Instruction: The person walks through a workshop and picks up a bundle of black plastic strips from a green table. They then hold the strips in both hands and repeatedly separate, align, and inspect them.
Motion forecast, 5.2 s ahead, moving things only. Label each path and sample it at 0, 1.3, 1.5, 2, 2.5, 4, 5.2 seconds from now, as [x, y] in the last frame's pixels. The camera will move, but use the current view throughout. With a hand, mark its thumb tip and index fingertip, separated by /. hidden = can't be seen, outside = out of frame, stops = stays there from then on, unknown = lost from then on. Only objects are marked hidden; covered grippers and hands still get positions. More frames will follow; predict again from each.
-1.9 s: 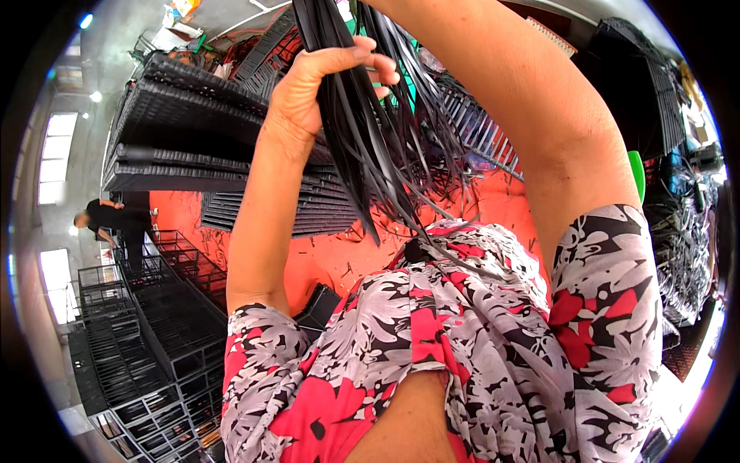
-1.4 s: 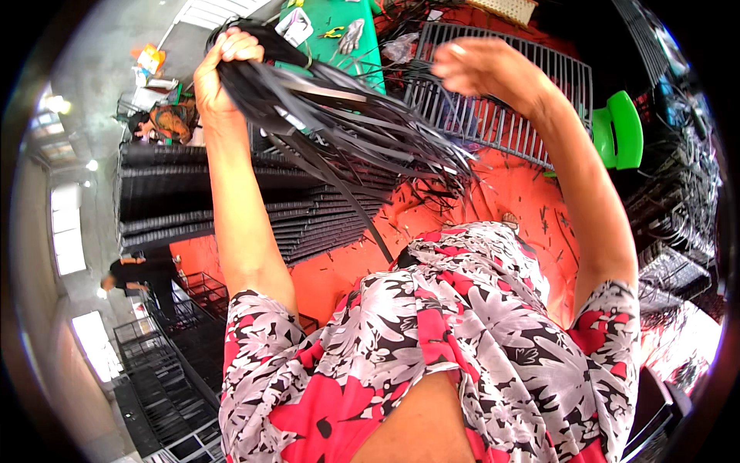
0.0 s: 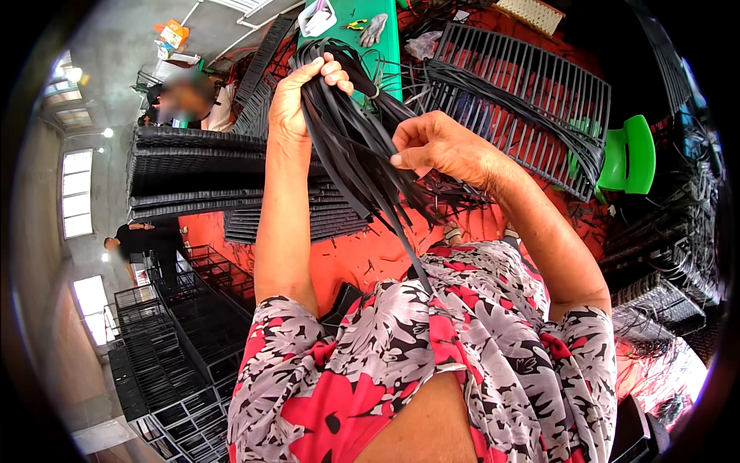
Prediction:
bundle of black plastic strips: [345, 130] [359, 119] [363, 121] [347, 127] [351, 127] [332, 114] [338, 114]
left hand: [320, 61]/[326, 58] [357, 68]/[364, 62] [365, 76]/[372, 69] [315, 65]/[327, 58] [335, 72]/[344, 65] [274, 51]/[291, 44] [269, 60]/[282, 53]
right hand: [396, 161]/[408, 163] [376, 123]/[386, 135] [372, 123]/[388, 131] [384, 167]/[379, 159] [358, 151]/[368, 172] [455, 79]/[452, 114] [386, 167]/[397, 167]

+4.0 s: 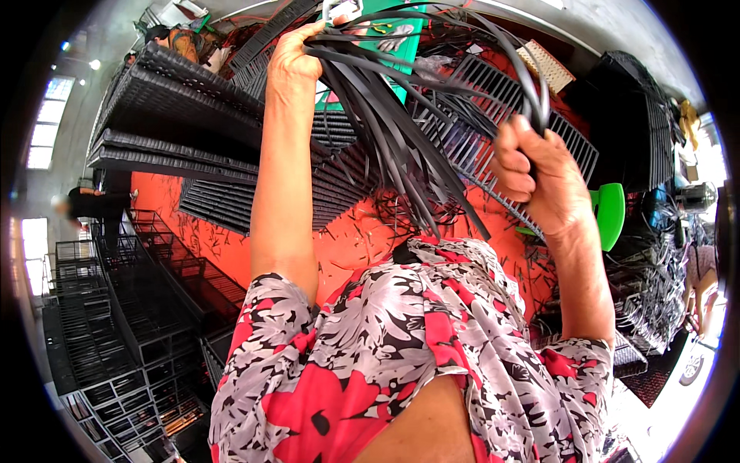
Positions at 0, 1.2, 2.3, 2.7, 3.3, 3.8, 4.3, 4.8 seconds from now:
bundle of black plastic strips: [370, 102] [372, 105] [360, 116] [362, 114] [362, 140] [377, 125] [376, 141] [354, 131]
left hand: [319, 19]/[337, 19] [308, 27]/[325, 24] [288, 29]/[298, 29] [304, 28]/[311, 29] [328, 60]/[331, 60] [376, 109]/[384, 95] [386, 123]/[389, 112] [322, 75]/[328, 70]
right hand: [523, 116]/[509, 145] [421, 173]/[429, 176] [437, 220]/[438, 238] [457, 149]/[460, 182] [453, 190]/[432, 208] [432, 120]/[424, 145] [394, 127]/[396, 147] [425, 162]/[428, 184]

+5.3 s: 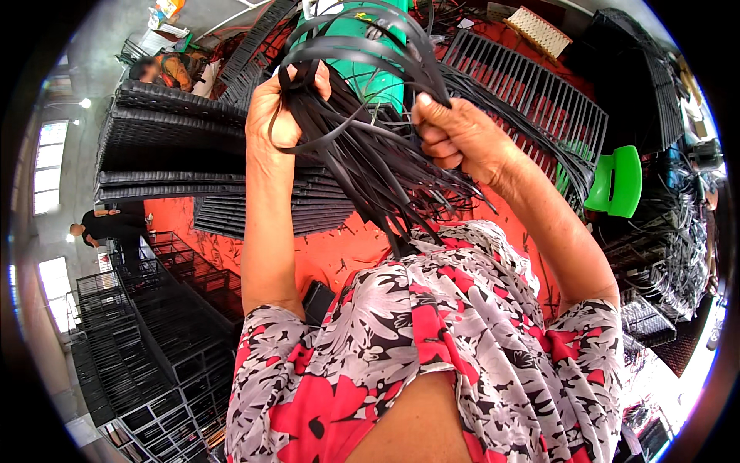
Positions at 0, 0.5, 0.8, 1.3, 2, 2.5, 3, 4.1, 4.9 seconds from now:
bundle of black plastic strips: [347, 127] [338, 131] [345, 112] [350, 111] [346, 113] [341, 114] [340, 116] [323, 122] [294, 151]
left hand: [287, 64]/[303, 56] [308, 57]/[314, 59] [289, 50]/[301, 52] [287, 44]/[307, 42] [272, 42]/[279, 37] [256, 42]/[265, 40] [247, 46]/[257, 44] [263, 62]/[267, 58] [260, 114]/[284, 88]
right hand: [419, 99]/[417, 125] [372, 153]/[378, 159] [374, 121]/[385, 140] [381, 144]/[399, 149] [414, 127]/[420, 146] [432, 141]/[452, 166] [420, 147]/[423, 168] [358, 165]/[371, 159] [447, 163]/[435, 147]

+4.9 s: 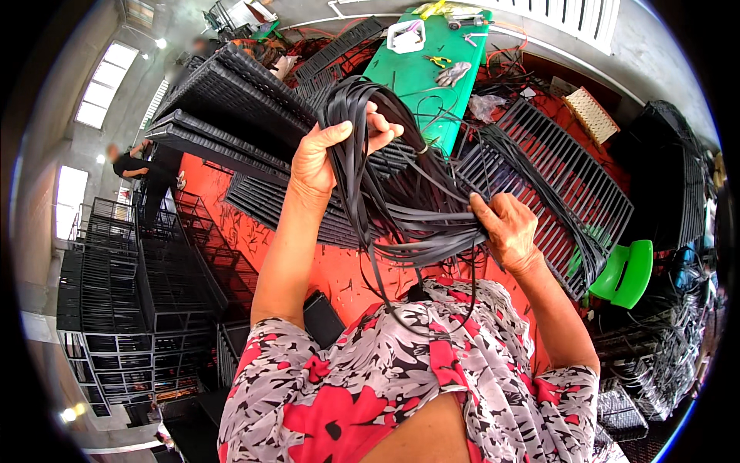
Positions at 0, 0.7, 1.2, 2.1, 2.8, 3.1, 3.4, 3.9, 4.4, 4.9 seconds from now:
bundle of black plastic strips: [364, 162] [377, 187] [384, 189] [402, 167] [391, 163] [396, 163] [397, 165] [393, 166] [391, 164] [387, 167]
left hand: [350, 123]/[374, 109] [308, 164]/[342, 157] [318, 152]/[352, 149] [318, 90]/[352, 84] [327, 88]/[348, 83] [335, 88]/[356, 88] [333, 93]/[355, 92] [329, 98]/[348, 99] [336, 110]/[358, 111] [323, 103]/[332, 104]
right hand: [481, 214]/[476, 197] [479, 237]/[470, 210] [488, 225]/[485, 194] [503, 183]/[507, 208] [452, 196]/[454, 215] [433, 211]/[429, 209] [445, 205]/[448, 213] [441, 222]/[437, 222] [433, 205]/[428, 201] [432, 210]/[431, 215]

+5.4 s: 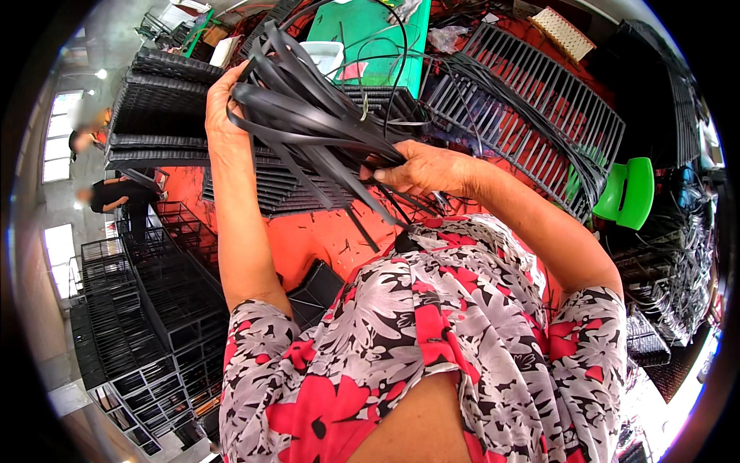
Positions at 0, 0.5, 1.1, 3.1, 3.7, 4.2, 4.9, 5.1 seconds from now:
bundle of black plastic strips: [321, 119] [327, 125] [353, 91] [360, 111] [379, 105] [398, 103] [400, 113] [386, 120]
left hand: [242, 67]/[258, 59] [232, 68]/[244, 59] [340, 100]/[355, 76] [322, 72]/[324, 69] [327, 69]/[361, 77] [352, 84]/[369, 73] [348, 81]/[374, 71] [328, 75]/[351, 68]
right hand: [377, 179]/[371, 180] [415, 185]/[419, 193] [390, 115]/[385, 139] [386, 144]/[386, 156] [500, 70]/[499, 95] [491, 102]/[483, 127] [446, 116]/[454, 122] [423, 121]/[427, 133]

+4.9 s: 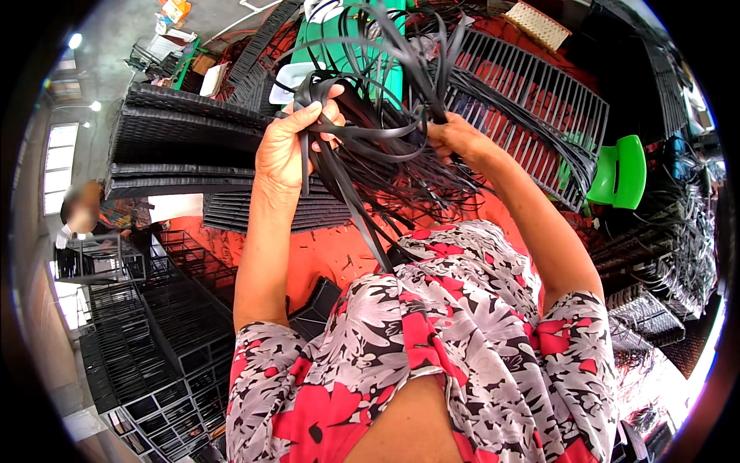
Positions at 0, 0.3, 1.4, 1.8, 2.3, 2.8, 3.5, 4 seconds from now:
bundle of black plastic strips: [372, 127] [359, 136] [395, 132] [396, 134] [395, 133] [397, 137] [399, 137] [400, 143]
left hand: [315, 105]/[341, 91] [298, 100]/[320, 91] [386, 147]/[391, 143] [399, 157]/[402, 152] [392, 151]/[390, 148] [386, 151]/[387, 149] [383, 144]/[387, 139] [387, 144]/[390, 138]
right hand: [420, 124]/[429, 129] [398, 132]/[403, 143] [421, 74]/[419, 90] [420, 63]/[416, 75] [421, 70]/[411, 81] [415, 89]/[400, 102] [410, 106]/[389, 109] [405, 119]/[398, 112]

